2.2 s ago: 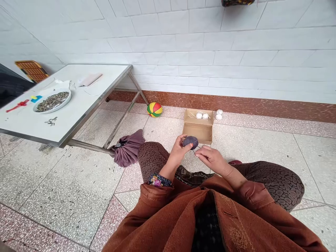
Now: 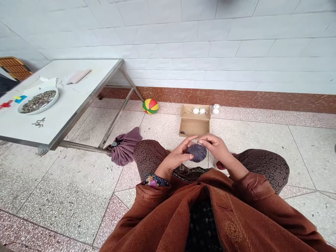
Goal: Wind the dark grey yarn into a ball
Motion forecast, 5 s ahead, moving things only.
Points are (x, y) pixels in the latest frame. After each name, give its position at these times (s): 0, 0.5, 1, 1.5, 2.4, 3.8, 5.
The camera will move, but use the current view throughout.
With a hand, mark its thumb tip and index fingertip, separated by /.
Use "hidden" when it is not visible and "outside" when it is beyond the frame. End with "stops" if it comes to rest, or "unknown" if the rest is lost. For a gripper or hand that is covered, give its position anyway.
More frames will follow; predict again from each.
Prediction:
large dark grey yarn ball: (197, 153) (189, 142) (200, 150) (194, 142) (197, 147) (203, 153) (193, 143)
left hand: (194, 156)/(198, 137) (191, 147)/(189, 136) (202, 160)/(200, 136) (198, 148)/(194, 136) (202, 153)/(201, 138) (201, 158)/(201, 138) (196, 147)/(194, 138)
right hand: (199, 141)/(198, 144) (198, 146)/(197, 149) (200, 139)/(200, 141) (202, 143)/(201, 146) (204, 145)/(204, 148) (202, 140)/(201, 144) (201, 149)/(202, 152)

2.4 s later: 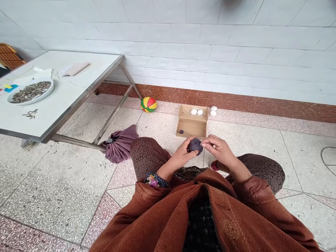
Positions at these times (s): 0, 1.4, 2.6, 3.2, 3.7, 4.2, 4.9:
large dark grey yarn ball: (195, 146) (200, 152) (191, 142) (198, 150) (187, 140) (197, 152) (192, 142)
left hand: (199, 152)/(198, 138) (198, 156)/(199, 137) (193, 146)/(192, 137) (198, 157)/(199, 136) (192, 143)/(187, 136) (199, 155)/(200, 140) (192, 144)/(191, 135)
right hand: (201, 144)/(201, 147) (199, 140)/(198, 144) (198, 148)/(198, 151) (198, 139)/(198, 142) (196, 149)/(196, 152) (198, 141)/(197, 143) (199, 143)/(198, 146)

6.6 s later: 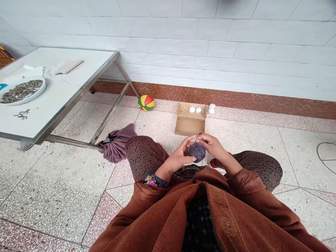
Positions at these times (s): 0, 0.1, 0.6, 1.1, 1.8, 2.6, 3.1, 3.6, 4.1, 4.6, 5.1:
large dark grey yarn ball: (197, 152) (192, 147) (193, 149) (187, 143) (192, 146) (194, 151) (185, 143) (193, 156) (184, 144) (190, 151) (197, 156)
left hand: (197, 159)/(196, 137) (195, 153)/(193, 138) (196, 157)/(195, 139) (192, 148)/(188, 136) (195, 154)/(192, 134) (195, 161)/(195, 136) (187, 146)/(188, 138) (194, 164)/(198, 142) (186, 146)/(183, 139) (193, 154)/(194, 146) (193, 158)/(198, 141)
right hand: (197, 141)/(196, 144) (197, 144)/(197, 147) (195, 147)/(194, 150) (194, 150)/(195, 153) (195, 138)/(195, 141) (191, 140)/(191, 143) (194, 145)/(194, 147) (190, 145)/(190, 148) (194, 145)/(194, 148) (191, 152)/(193, 153) (191, 147)/(193, 148)

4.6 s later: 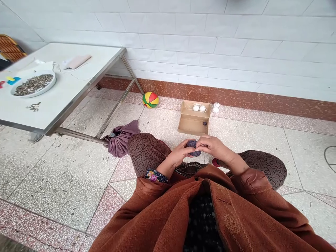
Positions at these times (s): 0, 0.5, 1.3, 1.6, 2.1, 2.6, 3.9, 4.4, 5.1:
large dark grey yarn ball: (193, 148) (200, 152) (190, 142) (192, 144) (195, 141) (188, 136) (195, 112) (198, 106) (200, 112)
left hand: (197, 150)/(197, 143) (196, 154)/(202, 138) (195, 146)/(190, 137) (196, 149)/(191, 138) (194, 147)/(196, 136) (191, 139)/(188, 131) (194, 113)/(196, 107) (194, 104)/(201, 101) (200, 112)/(202, 104)
right hand: (194, 148)/(197, 150) (194, 143)/(196, 145) (200, 150)/(198, 148) (197, 148)/(197, 150) (199, 138)/(198, 141) (195, 144)/(194, 147) (197, 106)/(198, 109) (204, 108)/(204, 111) (205, 105)/(204, 108)

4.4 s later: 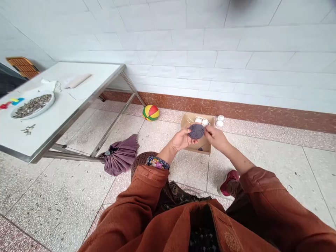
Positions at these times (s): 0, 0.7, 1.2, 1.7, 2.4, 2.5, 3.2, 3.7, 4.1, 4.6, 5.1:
large dark grey yarn ball: (196, 132) (199, 137) (195, 125) (200, 132) (195, 124) (195, 126) (194, 125) (199, 136) (197, 129) (193, 128) (202, 135)
left hand: (192, 130)/(200, 124) (199, 138)/(203, 127) (195, 125)/(197, 121) (200, 133)/(204, 124) (199, 127)/(198, 121) (199, 127)/(198, 122) (193, 122)/(197, 121) (201, 135)/(202, 126) (194, 127)/(202, 123) (195, 129)/(196, 125) (199, 134)/(205, 125)
right hand: (204, 132)/(204, 135) (204, 131)/(204, 134) (200, 134)/(200, 138) (205, 124)/(205, 128) (201, 134)/(200, 139) (199, 135)/(200, 140) (208, 130)/(205, 131) (204, 127)/(202, 129) (203, 131)/(200, 132) (198, 135)/(197, 138) (203, 125)/(204, 129)

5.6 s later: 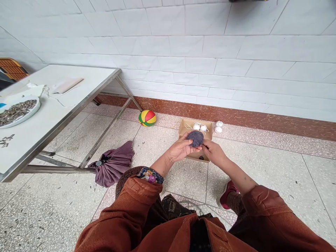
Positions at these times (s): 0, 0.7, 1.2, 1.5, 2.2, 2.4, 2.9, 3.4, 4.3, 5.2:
large dark grey yarn ball: (195, 139) (201, 148) (197, 140) (192, 140) (196, 141) (193, 139) (195, 142) (202, 150) (201, 151) (194, 142)
left hand: (194, 142)/(197, 132) (201, 148)/(202, 136) (195, 146)/(199, 135) (194, 144)/(195, 134) (194, 145)/(198, 135) (193, 141)/(195, 133) (197, 145)/(196, 132) (200, 155)/(205, 136) (202, 155)/(203, 139) (196, 146)/(197, 135)
right hand: (201, 145)/(199, 147) (204, 137)/(203, 141) (203, 144)/(200, 145) (197, 151)/(195, 154) (203, 142)/(203, 145) (200, 146)/(198, 149) (200, 147)/(200, 150) (204, 137)/(204, 140) (207, 137)/(206, 140) (200, 148)/(199, 151)

